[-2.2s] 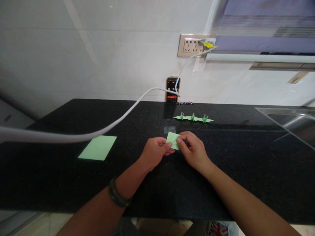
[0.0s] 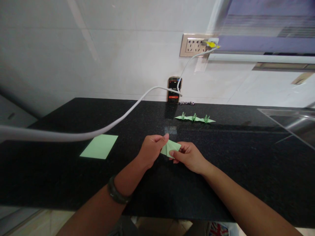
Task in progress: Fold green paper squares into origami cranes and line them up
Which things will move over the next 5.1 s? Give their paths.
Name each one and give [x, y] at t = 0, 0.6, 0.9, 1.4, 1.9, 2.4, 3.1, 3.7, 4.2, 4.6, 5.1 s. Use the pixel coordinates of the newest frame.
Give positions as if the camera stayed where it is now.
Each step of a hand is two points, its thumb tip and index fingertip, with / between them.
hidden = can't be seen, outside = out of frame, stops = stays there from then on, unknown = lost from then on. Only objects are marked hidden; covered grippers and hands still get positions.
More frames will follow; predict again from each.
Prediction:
folded green origami paper: [171, 148] [174, 145] [174, 145] [176, 153] [181, 144] [173, 148] [173, 149] [171, 145] [170, 146] stops
left hand: [168, 135]/[170, 147] [172, 140]/[173, 143] [172, 142]/[172, 147] [177, 149]/[175, 155] [176, 143]/[177, 152] [177, 148]/[177, 151] [175, 145]/[175, 142] [170, 139]/[173, 138] stops
right hand: [170, 152]/[171, 154] [171, 149]/[171, 151] [171, 149]/[172, 151] [178, 142]/[177, 146] [184, 137]/[183, 141] [179, 145]/[173, 138] [177, 144]/[176, 144] [178, 143]/[175, 140] [178, 150]/[171, 143] [176, 151]/[170, 145] [176, 151]/[169, 145]

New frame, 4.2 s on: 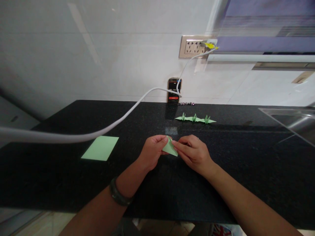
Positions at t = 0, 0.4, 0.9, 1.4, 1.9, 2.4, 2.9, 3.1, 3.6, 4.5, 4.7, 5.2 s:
folded green origami paper: [170, 147] [170, 147] [169, 148] [169, 150] [168, 148] [171, 153] [170, 152] [170, 149] [170, 151] [176, 153] [176, 153] [171, 140]
left hand: [170, 138]/[173, 139] [170, 138]/[173, 140] [170, 139]/[173, 140] [172, 139]/[171, 143] [168, 135]/[171, 142] [173, 143]/[173, 145] [173, 142]/[173, 144] [172, 140]/[172, 143] [172, 141]/[172, 143] [178, 149]/[176, 154] [177, 147]/[178, 153] [169, 139]/[172, 140]
right hand: [179, 151]/[171, 143] [177, 152]/[171, 146] [177, 152]/[170, 146] [175, 153]/[169, 148] [175, 153]/[169, 148] [174, 144]/[176, 149] [173, 149]/[171, 149] [174, 151]/[170, 147] [173, 149]/[171, 144] [179, 147]/[177, 136] [179, 146]/[178, 135] [183, 147]/[175, 141]

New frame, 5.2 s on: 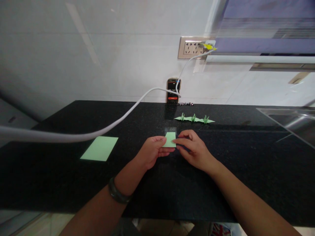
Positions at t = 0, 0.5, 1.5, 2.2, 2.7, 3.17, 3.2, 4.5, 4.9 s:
folded green origami paper: [170, 140] [172, 140] [174, 140] [175, 140] [177, 147] [171, 147] stops
left hand: [168, 138]/[172, 140] [171, 140]/[175, 142] [174, 147]/[178, 144] [175, 145]/[177, 144] [174, 149]/[176, 150] [173, 142]/[171, 134] [173, 142]/[172, 134] [173, 141]/[174, 146] [172, 140]/[173, 144]
right hand: [182, 147]/[174, 141] [180, 146]/[175, 144] [181, 142]/[178, 143] [179, 142]/[178, 145] [178, 148]/[176, 146] [169, 151]/[170, 154] stops

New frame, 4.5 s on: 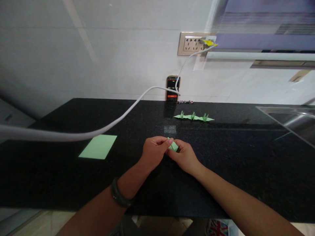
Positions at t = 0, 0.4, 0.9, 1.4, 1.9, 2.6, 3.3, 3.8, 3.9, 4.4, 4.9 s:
folded green origami paper: [173, 146] [172, 145] [172, 145] [173, 143] [173, 155] [177, 151] [177, 151] [175, 148] stops
left hand: [172, 140]/[173, 144] [171, 138]/[172, 143] [172, 139]/[172, 144] [172, 139]/[175, 140] [175, 147]/[175, 154] [178, 151]/[178, 150] [177, 147]/[177, 152] [176, 144]/[179, 149] [177, 145]/[180, 150] [178, 152]/[184, 150] [178, 150]/[177, 155]
right hand: [167, 149]/[168, 150] [167, 148]/[168, 152] [167, 147]/[166, 152] [168, 146]/[167, 151] [173, 144]/[173, 147] [177, 138]/[179, 144] [177, 138]/[179, 144] [176, 140]/[176, 144] [176, 140]/[176, 144] [177, 140]/[176, 143] [176, 141]/[175, 146]

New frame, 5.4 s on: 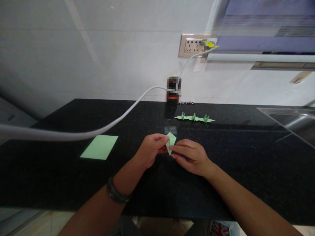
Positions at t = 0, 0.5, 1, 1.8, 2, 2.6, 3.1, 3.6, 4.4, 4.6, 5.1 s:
folded green origami paper: [170, 142] [174, 145] [174, 147] [175, 149] [175, 145] [175, 149] [174, 144] [175, 150] [174, 142] [173, 140] [174, 146]
left hand: [170, 138]/[172, 140] [175, 144]/[175, 142] [174, 143]/[172, 141] [176, 144]/[175, 146] [175, 143]/[175, 143] [176, 146]/[175, 148] [178, 148]/[178, 149] [181, 153]/[180, 158] [176, 145]/[176, 148] [174, 141]/[174, 147] [173, 140]/[175, 150]
right hand: [176, 157]/[169, 149] [177, 143]/[178, 144] [177, 145]/[176, 141] [180, 147]/[177, 148] [180, 144]/[177, 138] [178, 145]/[177, 147] [179, 142]/[178, 146] [176, 147]/[178, 152] [177, 142]/[180, 148] [177, 142]/[180, 148] [178, 144]/[173, 143]

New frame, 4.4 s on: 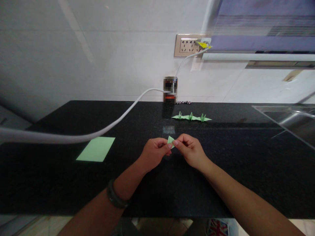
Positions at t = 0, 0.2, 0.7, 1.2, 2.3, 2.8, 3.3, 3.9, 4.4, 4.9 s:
folded green origami paper: [171, 142] [170, 140] [171, 146] [172, 145] [171, 143] [171, 145] [171, 146] [172, 149] [172, 144] [172, 146]
left hand: [173, 145]/[173, 147] [171, 141]/[171, 146] [170, 140]/[172, 150] [165, 135]/[175, 146] [171, 142]/[170, 138] [172, 145]/[170, 141] [172, 144]/[170, 141] [171, 146]/[170, 141] [173, 144]/[173, 143] [172, 145]/[172, 144]
right hand: [174, 142]/[177, 147] [174, 142]/[177, 148] [175, 144]/[170, 143] [177, 138]/[175, 142] [174, 141]/[173, 142] [172, 144]/[172, 142] [173, 145]/[172, 142] [175, 147]/[173, 147] [176, 146]/[173, 139] [175, 145]/[173, 146]

